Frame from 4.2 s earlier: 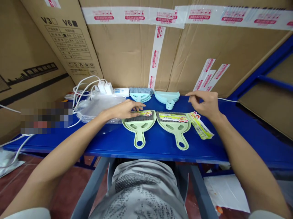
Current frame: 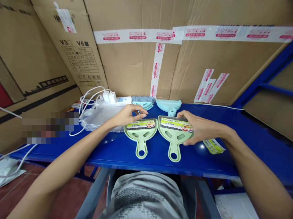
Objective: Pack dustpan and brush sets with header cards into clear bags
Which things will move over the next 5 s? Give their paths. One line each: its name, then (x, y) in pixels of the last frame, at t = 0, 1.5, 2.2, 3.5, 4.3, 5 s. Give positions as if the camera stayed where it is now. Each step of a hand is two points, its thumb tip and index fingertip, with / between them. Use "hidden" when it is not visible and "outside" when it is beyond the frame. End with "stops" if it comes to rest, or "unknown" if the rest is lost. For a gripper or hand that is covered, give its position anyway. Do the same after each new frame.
green dustpan and brush set with header card: (175, 132) hidden hidden (163, 110) (143, 141) (163, 106)
clear plastic bag: hidden (110, 117) (111, 106) (138, 149) (128, 145) (158, 106)
left hand: (147, 116)/(148, 115) (108, 113)/(104, 108) (104, 86)/(106, 82) (148, 126)/(145, 125) (145, 129)/(142, 122) (143, 108)/(147, 99)

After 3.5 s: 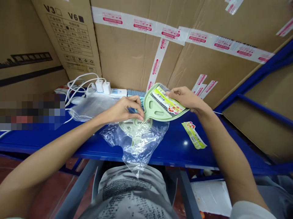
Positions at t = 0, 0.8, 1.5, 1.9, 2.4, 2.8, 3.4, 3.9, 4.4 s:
green dustpan and brush set with header card: (161, 106) (140, 134) (162, 103) (159, 106) (157, 106) (156, 106) (152, 108) stops
clear plastic bag: (135, 141) (125, 138) (157, 102) (155, 106) (154, 106) (154, 107) (152, 108) (155, 107) (159, 108)
left hand: (146, 120)/(143, 119) (144, 123)/(140, 116) (143, 102)/(147, 94) (142, 100)/(147, 96) (140, 98)/(145, 95) (139, 98)/(144, 95) (135, 96)/(141, 96) (134, 92)/(138, 94) (135, 92)/(140, 93)
right hand: (162, 94)/(170, 101) (142, 114)/(144, 119) (179, 96)/(176, 102) (172, 101)/(172, 98) (162, 110)/(161, 96) (165, 106)/(175, 90) (166, 106)/(173, 91) (166, 108)/(166, 100) (163, 109)/(167, 96)

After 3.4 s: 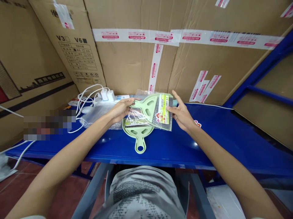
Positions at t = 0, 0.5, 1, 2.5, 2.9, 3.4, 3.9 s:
clear plastic bag: (153, 110) (156, 109) (159, 110) (160, 113) stops
right hand: (165, 107)/(173, 92) (165, 108)/(166, 101) (163, 109)/(166, 97) (173, 104)/(173, 103) (174, 100)/(173, 103) (164, 108)/(167, 103) (166, 107)/(176, 101)

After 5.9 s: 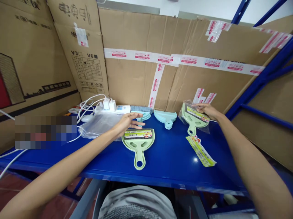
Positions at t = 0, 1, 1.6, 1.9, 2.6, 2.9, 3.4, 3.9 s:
green dustpan and brush set with header card: (194, 118) (192, 121) (188, 123) stops
green dustpan and brush set: (139, 142) (139, 142) (139, 142) (139, 142) (138, 142) (138, 142) (146, 154) (149, 143)
yellow-green header card: (138, 134) (138, 134) (138, 134) (138, 134) (139, 135) (137, 134) (146, 142) (154, 135)
clear plastic bag: (195, 117) (193, 121) (189, 123) stops
left hand: (140, 114)/(142, 116) (138, 119)/(140, 119) (137, 119)/(139, 118) (137, 119)/(139, 119) (126, 138)/(133, 127) (131, 139)/(137, 127) (127, 163)/(149, 137) (148, 128)/(145, 120)
right hand: (194, 110)/(192, 107) (192, 114)/(188, 113) (198, 133)/(200, 132) (194, 152)/(197, 143) unknown

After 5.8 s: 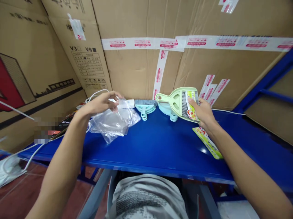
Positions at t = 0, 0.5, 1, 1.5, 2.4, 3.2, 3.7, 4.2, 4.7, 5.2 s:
green dustpan and brush set: (180, 103) (178, 109) (175, 115) (167, 136) (151, 144) (165, 118) (163, 111) (163, 111) (160, 115) (160, 113)
yellow-green header card: (191, 105) (187, 107) (182, 113) (173, 128) (160, 136) (175, 116) (172, 108) (168, 112) (166, 115) (165, 114)
clear plastic bag: (120, 119) (152, 149) (151, 156) (149, 157) (143, 155) (163, 121) (162, 114) (163, 114) (165, 118) (168, 115)
left hand: (121, 107)/(125, 101) (144, 135)/(146, 129) (147, 136)/(149, 137) (153, 131)/(154, 130) (151, 125)/(154, 117) (147, 113)/(151, 115) (144, 108)/(148, 108) (145, 108)/(148, 110) (142, 109)/(145, 110) (139, 106)/(144, 107)
right hand: (186, 98)/(191, 100) (182, 102)/(189, 101) (176, 108)/(182, 106) (164, 127)/(168, 122) (153, 135)/(156, 129) (171, 110)/(173, 103) (171, 117)/(169, 99) (170, 114)/(171, 96) (174, 109)/(173, 102) (177, 108)/(183, 98)

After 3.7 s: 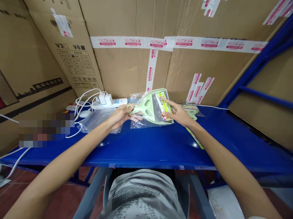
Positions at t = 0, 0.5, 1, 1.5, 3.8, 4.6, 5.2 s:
green dustpan and brush set: (152, 108) (153, 108) (151, 112) (149, 110) hidden (183, 108) (183, 108)
yellow-green header card: (163, 106) (160, 109) (158, 113) (156, 111) hidden hidden hidden
clear plastic bag: (149, 109) (150, 110) (153, 113) (155, 111) hidden (185, 108) (185, 108)
light blue dustpans: (160, 107) (160, 107) (160, 107) (160, 107) (160, 107) (161, 106) (136, 107)
left hand: (136, 106)/(140, 106) (137, 107)/(141, 108) (135, 108)/(138, 109) (132, 105)/(136, 105) (132, 111)/(134, 111) (139, 118)/(138, 117) (128, 97)/(134, 97)
right hand: (162, 114)/(160, 97) (160, 111)/(162, 94) (164, 106)/(164, 100) (167, 105)/(173, 96) unknown

